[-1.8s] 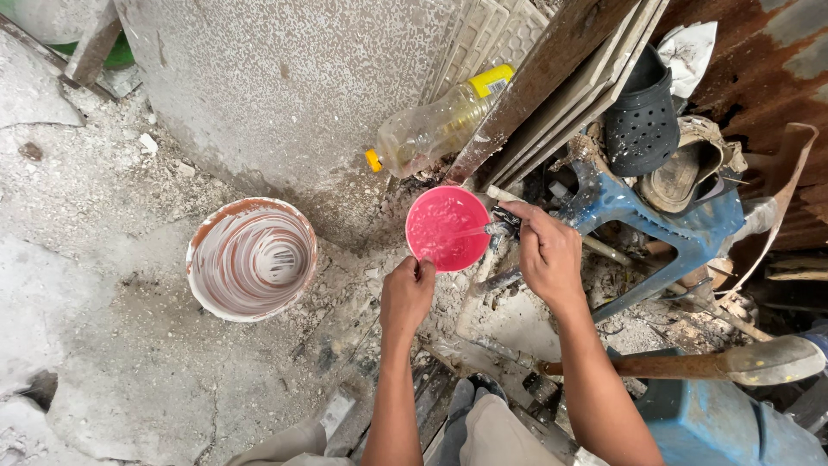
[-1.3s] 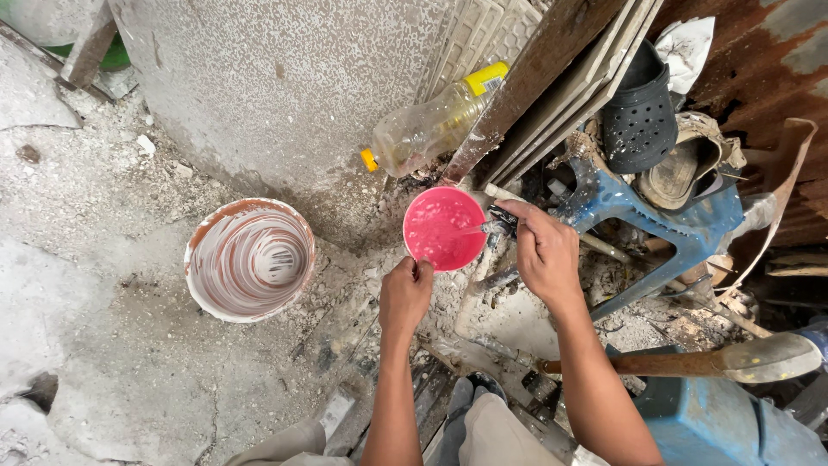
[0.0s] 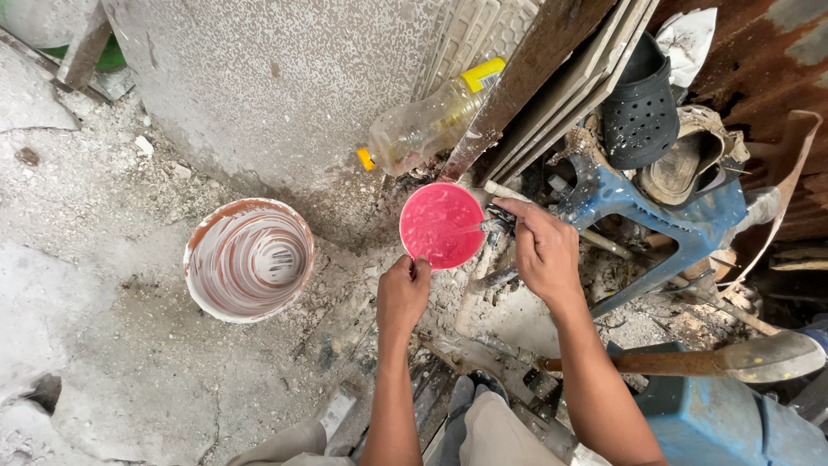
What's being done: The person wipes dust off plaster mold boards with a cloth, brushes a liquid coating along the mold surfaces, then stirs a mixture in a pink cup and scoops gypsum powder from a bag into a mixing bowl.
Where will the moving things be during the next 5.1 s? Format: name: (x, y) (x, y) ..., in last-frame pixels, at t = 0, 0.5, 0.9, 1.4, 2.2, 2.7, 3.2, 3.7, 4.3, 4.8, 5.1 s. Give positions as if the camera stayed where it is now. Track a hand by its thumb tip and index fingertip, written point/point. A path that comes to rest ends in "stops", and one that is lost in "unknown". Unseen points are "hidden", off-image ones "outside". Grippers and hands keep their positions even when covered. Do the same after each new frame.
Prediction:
pink plastic dipper cup: (441, 227) (444, 224) (443, 224) (445, 229) (442, 229) (445, 231) (447, 228) (449, 231) (407, 235) (259, 270) (210, 315)
black faucet handle: (502, 214) (501, 214) (500, 213) (502, 221) (501, 220) (501, 222) (501, 225) (509, 230) (522, 247) stops
left hand: (423, 258)/(422, 279) (424, 258)/(420, 275) (423, 257)/(421, 276) (426, 261)/(423, 279) (422, 261)/(421, 276) (424, 262)/(421, 278) (427, 261)/(425, 279) (429, 262)/(424, 279) (389, 270)/(388, 290) (281, 312)/(282, 322) (243, 346)/(240, 358)
right hand: (527, 221)/(501, 201) (527, 222)/(501, 200) (525, 221)/(500, 200) (528, 228)/(503, 208) (526, 227)/(500, 207) (527, 227)/(501, 210) (531, 229)/(501, 213) (530, 238)/(499, 238) (540, 278)/(529, 290) (332, 282)/(320, 282) (288, 289)/(279, 287)

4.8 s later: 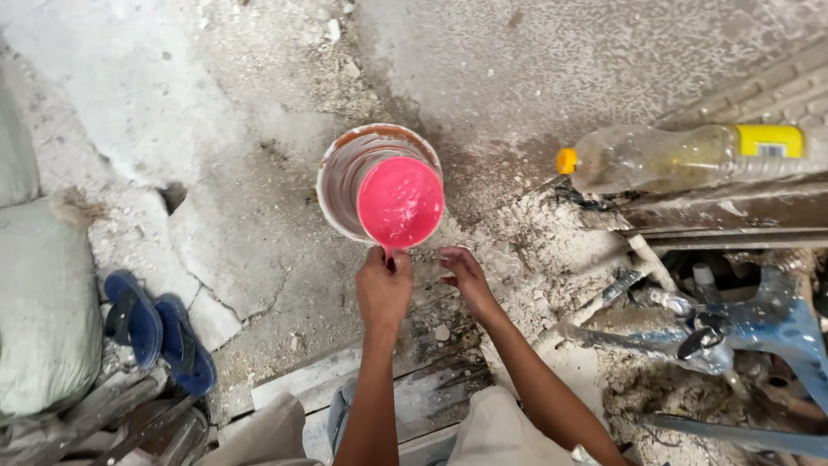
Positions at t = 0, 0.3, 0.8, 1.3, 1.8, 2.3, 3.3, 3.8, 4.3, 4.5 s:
pink plastic dipper cup: (400, 203) (329, 223) (296, 222) (321, 197) (432, 193) (717, 357) (770, 362) (754, 344) (753, 343) (743, 330)
black faucet handle: (699, 343) (699, 343) (699, 343) (699, 343) (699, 343) (706, 297) (708, 305) (708, 301) (714, 315) (711, 329)
left hand: (399, 250)/(393, 258) (352, 260)/(342, 267) (327, 254)/(317, 258) (358, 241)/(346, 237) (414, 238)/(407, 232) (557, 320)/(541, 312) (558, 306)/(542, 303) (557, 302)/(542, 302) (557, 300)/(541, 303) (547, 292)/(532, 297)
right hand: (449, 248)/(438, 241) (412, 232)/(402, 226) (426, 226)/(415, 220) (514, 268)/(502, 257) (718, 391)/(733, 363) (682, 287)/(700, 272) (720, 317)/(705, 281) (722, 313)/(698, 278) (711, 328)/(679, 316) (725, 343)/(694, 336)

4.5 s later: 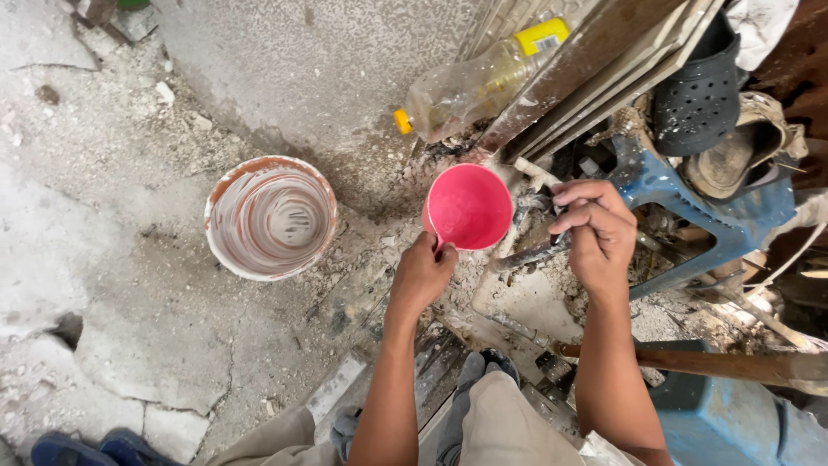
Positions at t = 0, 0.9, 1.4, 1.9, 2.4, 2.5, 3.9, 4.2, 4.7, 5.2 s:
pink plastic dipper cup: (468, 207) (224, 230) outside hidden hidden hidden outside outside hidden hidden
plaster-coated orange mixing bowl: (270, 217) (270, 217) (270, 217) (270, 217) (221, 222) (212, 225) hidden hidden hidden hidden
left hand: (448, 245)/(440, 255) (281, 274)/(266, 260) outside (389, 23)/outside (185, 285)/(159, 283) (191, 291)/(165, 283) unknown
right hand: (581, 218)/(556, 224) (445, 262)/(434, 275) (485, 268)/(472, 279) (430, 256)/(419, 258) (283, 215)/(289, 216) (276, 214)/(275, 222) unknown

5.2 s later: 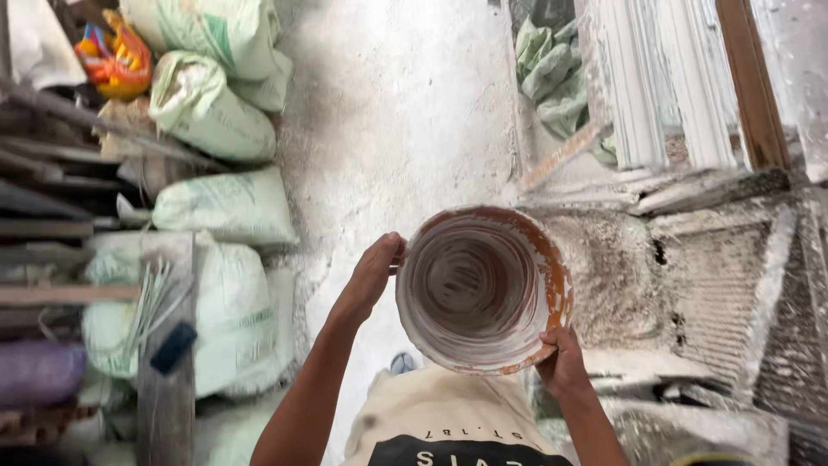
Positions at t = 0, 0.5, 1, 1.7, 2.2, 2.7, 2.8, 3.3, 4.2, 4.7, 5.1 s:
plaster-coated orange mixing bowl: (483, 290) (454, 27) outside outside outside outside outside outside outside outside outside
left hand: (391, 236)/(407, 254) outside/(384, 23) outside outside outside outside outside outside outside outside outside
right hand: (543, 329)/(539, 315) (516, 88)/(511, 78) outside outside outside outside outside outside outside outside outside

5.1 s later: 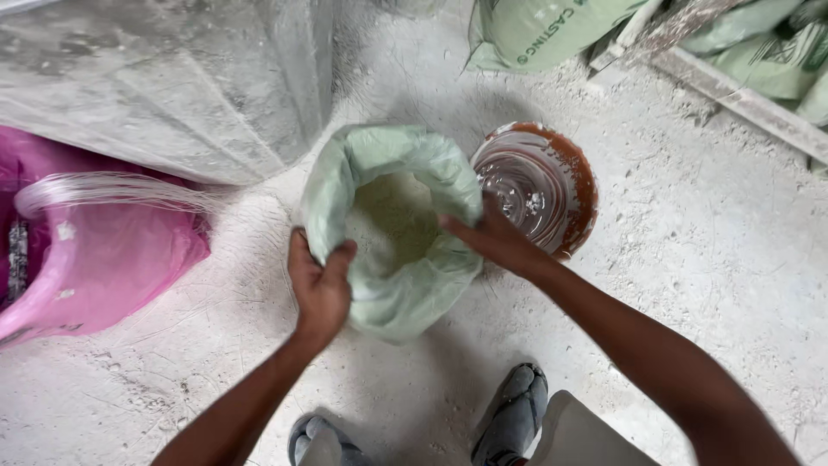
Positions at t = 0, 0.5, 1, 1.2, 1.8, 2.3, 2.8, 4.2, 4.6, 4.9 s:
small open green bag of gypsum powder: (392, 229) (377, 187) (381, 202) (381, 215) (369, 223) (361, 227) (370, 230) (375, 225) (382, 232) (385, 230)
left hand: (347, 240)/(333, 232) (302, 211)/(286, 206) (307, 198)/(292, 191) (316, 226)/(296, 216) (246, 206)/(283, 205) (325, 246)/(322, 230) (294, 256)/(290, 237) (357, 242)/(359, 242) (341, 222)/(347, 217) (335, 228)/(325, 219)
right hand: (457, 217)/(477, 192) (463, 174)/(487, 144) (458, 196)/(468, 161) (441, 182)/(465, 128) (459, 119)/(459, 136) (369, 177)/(380, 190) (420, 135)/(430, 127) (373, 203)/(375, 186) unknown

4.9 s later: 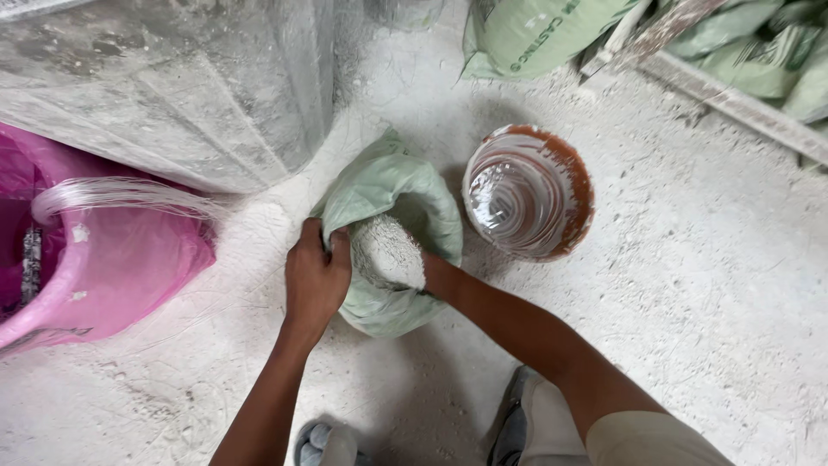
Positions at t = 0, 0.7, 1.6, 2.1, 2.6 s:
left hand: (340, 234)/(330, 225) (433, 285)/(425, 263) (359, 258)/(350, 209) (334, 256)/(329, 219) (350, 262)/(356, 239)

